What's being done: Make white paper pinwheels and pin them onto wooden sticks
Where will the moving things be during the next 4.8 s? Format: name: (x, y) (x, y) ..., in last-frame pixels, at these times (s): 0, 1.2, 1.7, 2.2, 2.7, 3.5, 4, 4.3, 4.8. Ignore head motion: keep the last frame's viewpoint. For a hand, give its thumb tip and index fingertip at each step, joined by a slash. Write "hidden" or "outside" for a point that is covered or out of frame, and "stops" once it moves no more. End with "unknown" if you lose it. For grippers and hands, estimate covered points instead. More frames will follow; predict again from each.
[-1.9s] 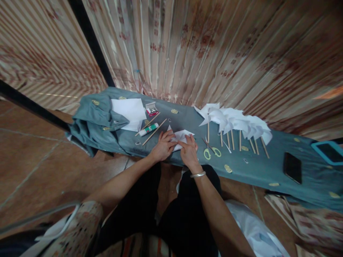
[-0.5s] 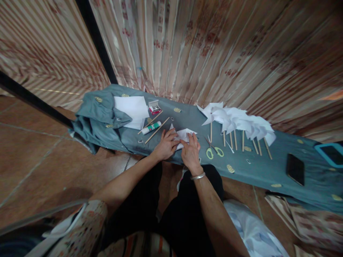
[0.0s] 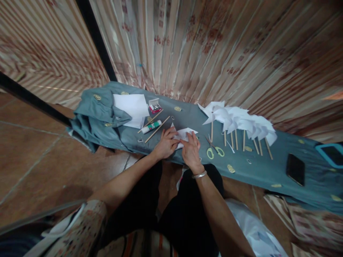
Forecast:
white paper pinwheel: (181, 136) (180, 137) (181, 135) (181, 136) (179, 135) (180, 141) (182, 144) (184, 137) (183, 137)
left hand: (177, 144)/(181, 144) (170, 144)/(171, 132) (167, 152)/(162, 140) (180, 137)/(180, 138) (180, 137)/(178, 130) (166, 127)/(173, 132) (184, 142)/(180, 141) (184, 138)/(183, 135) (184, 141)/(183, 137)
right hand: (185, 146)/(179, 140) (187, 146)/(183, 139) (188, 143)/(184, 138) (187, 145)/(183, 139) (182, 150)/(179, 140) (185, 146)/(184, 149) (184, 148)/(182, 151) (187, 147)/(186, 148) (187, 145)/(187, 147)

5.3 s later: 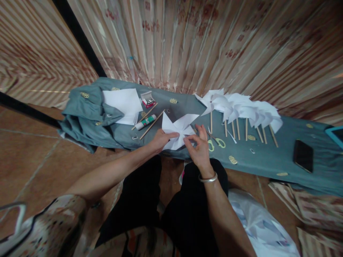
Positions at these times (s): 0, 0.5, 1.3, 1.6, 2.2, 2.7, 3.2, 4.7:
white paper pinwheel: (180, 131) (180, 131) (180, 131) (180, 131) (180, 129) (172, 126) (170, 127) (162, 128)
left hand: (181, 135)/(179, 131) (182, 134)/(180, 131) (182, 134)/(180, 130) (182, 134)/(180, 131) (182, 133)/(179, 129) (172, 128)/(168, 125) (170, 129)/(166, 126) (168, 127)/(167, 124)
right hand: (185, 139)/(185, 142) (185, 138)/(185, 142) (186, 139)/(185, 141) (186, 138)/(186, 141) (185, 138)/(185, 139) (195, 134)/(194, 133) (194, 129)/(195, 131) (147, 99)/(145, 102)

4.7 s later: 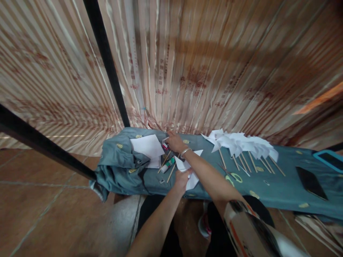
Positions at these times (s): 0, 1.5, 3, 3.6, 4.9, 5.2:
white paper pinwheel: (188, 168) (190, 170) (195, 165) (190, 163) stops
right hand: (168, 143)/(167, 145) (175, 141)/(174, 141) (211, 172)/(205, 170) (214, 171)/(209, 168) (213, 171)/(210, 172) (212, 173)/(209, 174)

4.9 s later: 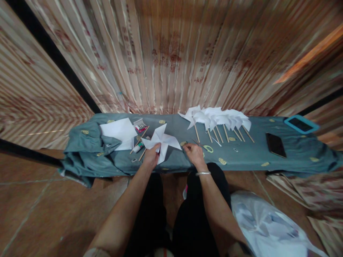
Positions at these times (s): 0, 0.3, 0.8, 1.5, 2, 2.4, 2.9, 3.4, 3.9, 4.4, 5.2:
white paper pinwheel: (161, 141) (161, 142) (162, 142) (162, 142) (162, 143) (164, 143) (174, 142) (178, 146) stops
small pin: hidden hidden hidden hidden hidden hidden (186, 146) (181, 149) stops
left hand: (161, 144)/(158, 139) (161, 144)/(158, 139) (162, 143)/(158, 138) (162, 144)/(158, 139) (162, 144)/(158, 140) (164, 144)/(160, 140) (174, 145)/(171, 144) (180, 148)/(178, 147) stops
right hand: (185, 147)/(184, 148) (184, 149)/(182, 150) (183, 149)/(181, 150) (184, 152)/(181, 152) (183, 153)/(181, 153) (185, 155)/(182, 155) (186, 146)/(186, 148) (181, 150)/(182, 150) stops

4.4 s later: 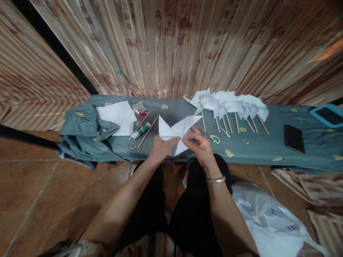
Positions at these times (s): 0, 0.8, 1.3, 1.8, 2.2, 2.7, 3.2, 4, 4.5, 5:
white paper pinwheel: (178, 134) (180, 136) (180, 135) (180, 136) (182, 138) (180, 137) (180, 136) (176, 138) (171, 141) (170, 141)
small pin: (182, 139) (183, 139) (184, 138) (188, 137) (186, 137) (184, 139) (182, 140) (178, 142) (174, 144) (173, 145)
left hand: (182, 138)/(178, 135) (183, 139)/(180, 136) (183, 139)/(179, 136) (183, 139)/(178, 137) (184, 143)/(182, 140) (182, 141)/(180, 137) (182, 140)/(180, 138) (179, 143)/(177, 138) (175, 145)/(172, 140) (174, 146)/(171, 139)
right hand: (183, 141)/(185, 141) (183, 141)/(184, 141) (186, 140)/(187, 139) (188, 138)/(189, 137) (185, 138)/(187, 139) (185, 140)/(186, 140) (183, 142)/(184, 141) (179, 143)/(181, 143) (174, 145)/(176, 146) (174, 146)/(178, 142)

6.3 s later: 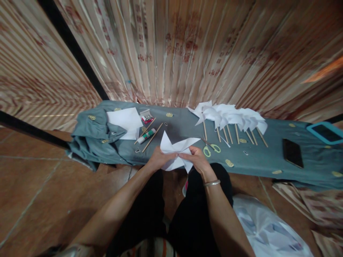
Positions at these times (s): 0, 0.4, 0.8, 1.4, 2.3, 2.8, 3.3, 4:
white paper pinwheel: (177, 153) (178, 152) (178, 151) (178, 149) (178, 148) (175, 147) stops
left hand: (180, 155)/(176, 149) (177, 155)/(175, 150) (176, 153)/(173, 153) (176, 151)/(175, 150) (177, 149)/(174, 148) (173, 147)/(172, 146) stops
right hand: (178, 157)/(179, 151) (177, 156)/(178, 152) (176, 154)/(178, 151) (177, 151)/(178, 149) (178, 149)/(178, 148) (174, 148)/(177, 148) stops

